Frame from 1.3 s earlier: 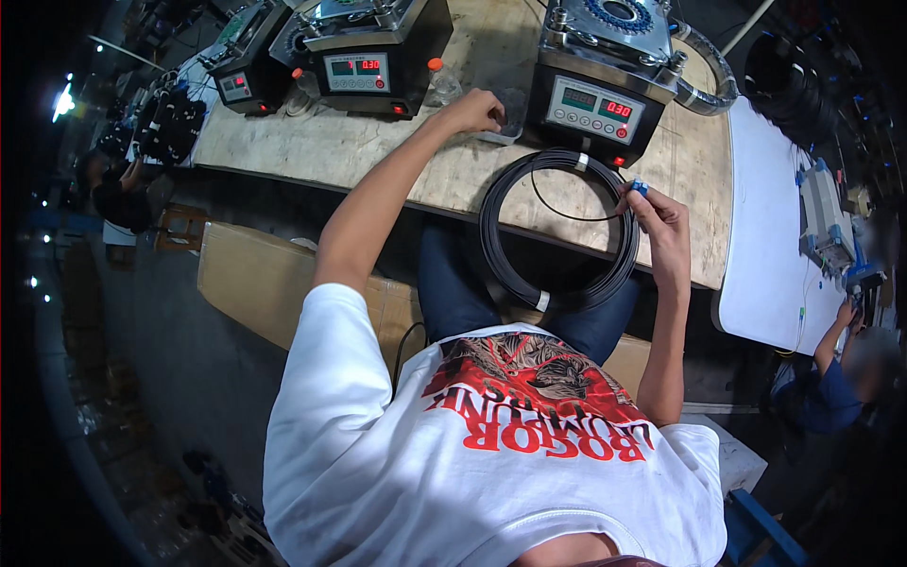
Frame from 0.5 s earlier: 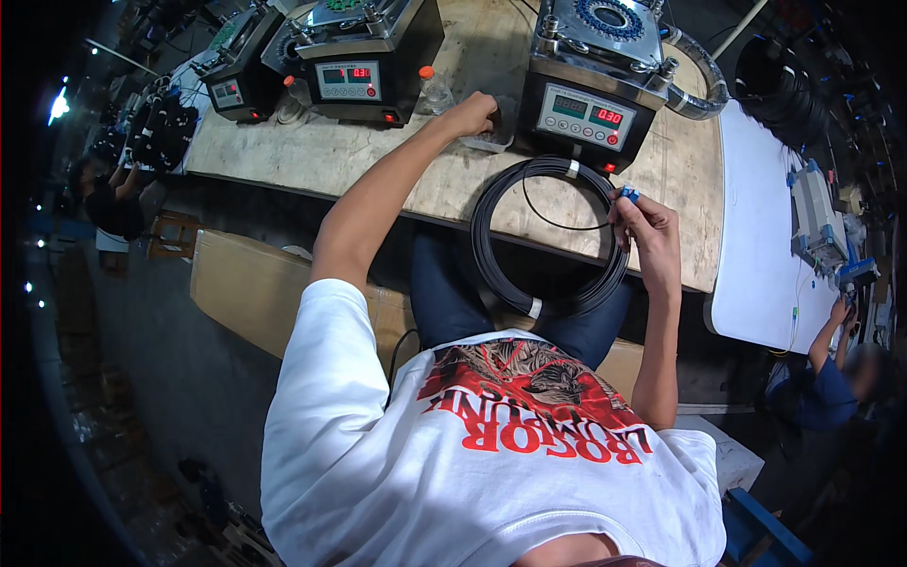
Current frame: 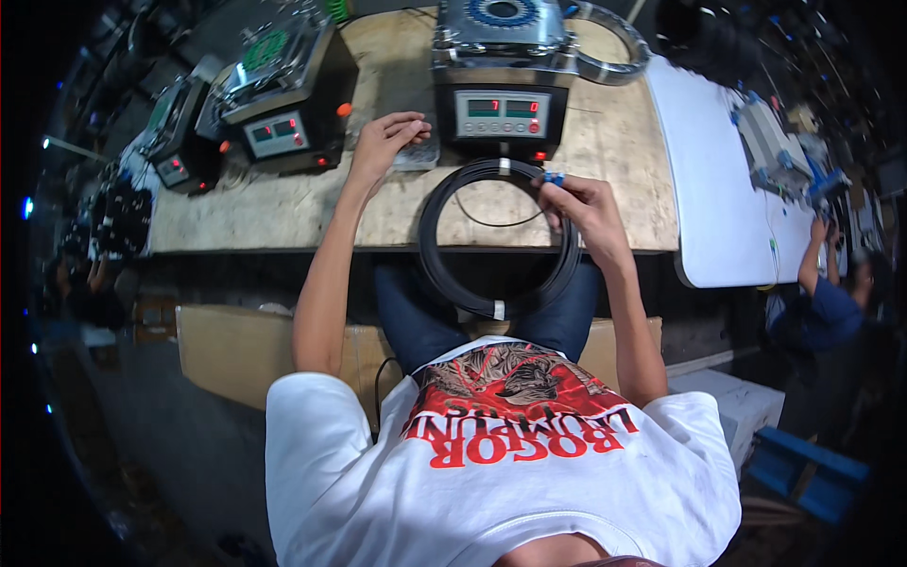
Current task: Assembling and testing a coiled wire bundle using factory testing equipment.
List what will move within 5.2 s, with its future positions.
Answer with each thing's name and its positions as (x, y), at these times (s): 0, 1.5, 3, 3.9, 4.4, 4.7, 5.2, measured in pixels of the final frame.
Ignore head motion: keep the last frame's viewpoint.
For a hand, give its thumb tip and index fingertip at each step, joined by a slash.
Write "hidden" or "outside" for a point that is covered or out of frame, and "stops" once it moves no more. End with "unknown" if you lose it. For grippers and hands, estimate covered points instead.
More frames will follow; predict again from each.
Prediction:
black cable coil with blue connectors: (499, 238) (511, 244) (497, 239) (501, 233) (494, 227) (496, 229) (526, 228)
left hand: (423, 124)/(428, 119) (532, 178)/(545, 166) (448, 222)/(447, 201) (448, 226)/(431, 202) (440, 223)/(426, 188) (439, 223)/(428, 189) (464, 214)/(468, 187)
right hand: (548, 186)/(537, 188) (533, 192)/(532, 210) (538, 261)/(536, 258) (567, 204)/(575, 193) (542, 210)/(558, 186) (545, 212)/(560, 192) (580, 216)/(591, 196)

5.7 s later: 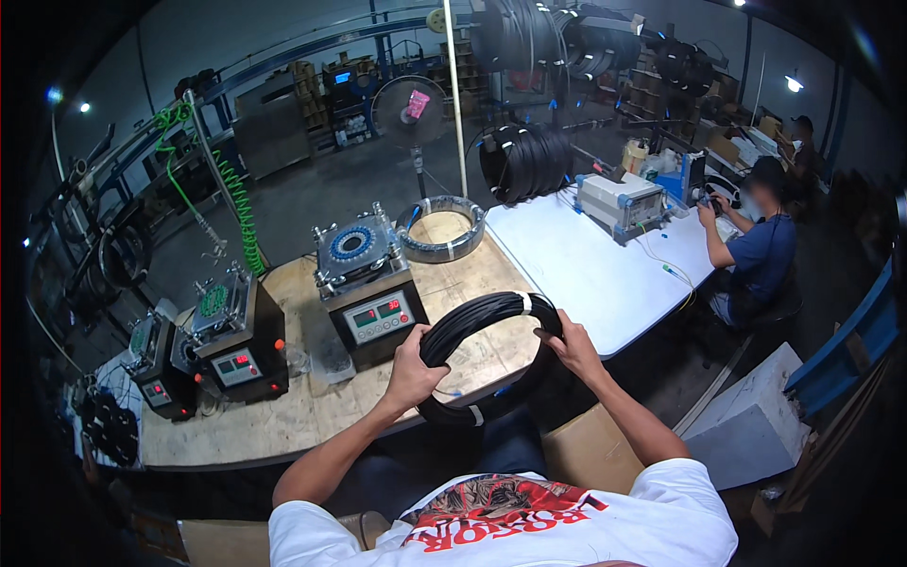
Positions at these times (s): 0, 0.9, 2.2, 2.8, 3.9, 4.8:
black cable coil with blue connectors: (485, 357) (594, 96) (592, 52) (591, 54) hidden hidden
left hand: (443, 365)/(434, 336) (560, 68)/(558, 55) (570, 35)/(569, 15) (570, 43)/(570, 13) (223, 249)/(235, 244) (114, 355)/(121, 337)
right hand: (542, 333)/(552, 314) (659, 109)/(650, 121) (624, 50)/(627, 54) (620, 57)/(630, 54) (395, 161)/(387, 162) (178, 310)/(177, 316)

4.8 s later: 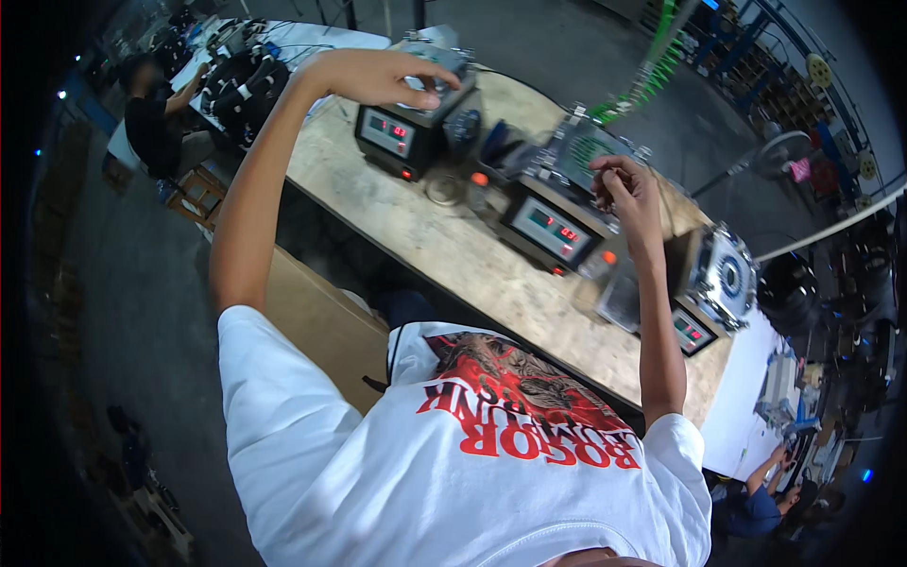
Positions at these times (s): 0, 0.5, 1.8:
black cable coil with blue connectors: (244, 79) (238, 77) (210, 51)
left hand: (431, 109)/(454, 86) (251, 75)/(253, 77) (196, 66)/(187, 56)
right hand: (604, 171)/(590, 169) (342, 81)/(338, 80) (290, 31)/(304, 35)

